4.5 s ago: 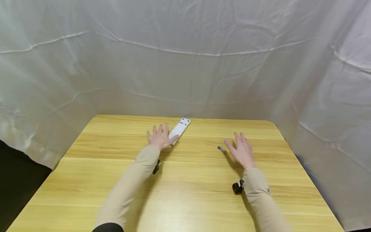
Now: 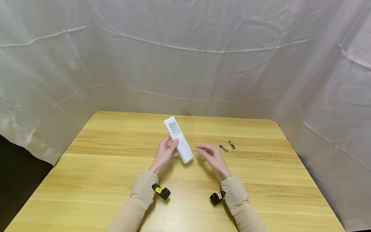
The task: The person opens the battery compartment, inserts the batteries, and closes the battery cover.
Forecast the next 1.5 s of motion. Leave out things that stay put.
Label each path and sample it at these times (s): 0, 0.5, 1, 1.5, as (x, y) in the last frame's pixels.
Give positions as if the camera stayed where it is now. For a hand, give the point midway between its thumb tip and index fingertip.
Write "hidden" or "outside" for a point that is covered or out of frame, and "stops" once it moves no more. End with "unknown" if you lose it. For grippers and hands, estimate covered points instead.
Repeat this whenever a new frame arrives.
right hand: (198, 148) (198, 148) (195, 148) (189, 153)

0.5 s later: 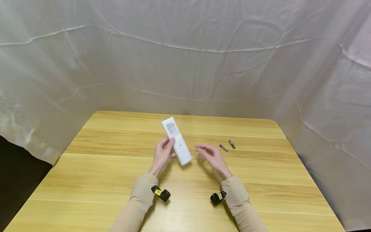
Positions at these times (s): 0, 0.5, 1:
right hand: (198, 148) (195, 148) (189, 153)

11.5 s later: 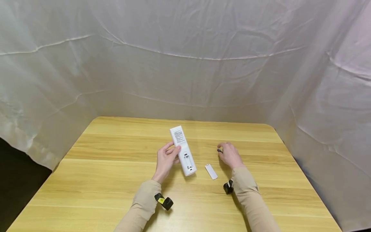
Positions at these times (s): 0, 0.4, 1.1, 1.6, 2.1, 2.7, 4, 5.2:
small dark battery: (220, 151) (220, 151) (220, 152) (220, 151) (220, 150) (215, 147) (198, 151) (189, 160)
right hand: (219, 151) (219, 151) (221, 153) (221, 151) (219, 150) (215, 147) (197, 152) (189, 159)

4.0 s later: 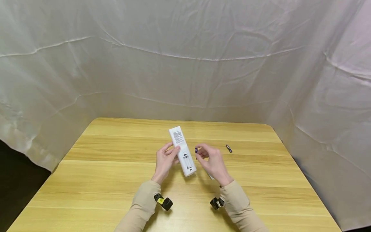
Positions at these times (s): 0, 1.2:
small dark battery: (197, 151) (187, 160)
right hand: (196, 152) (188, 159)

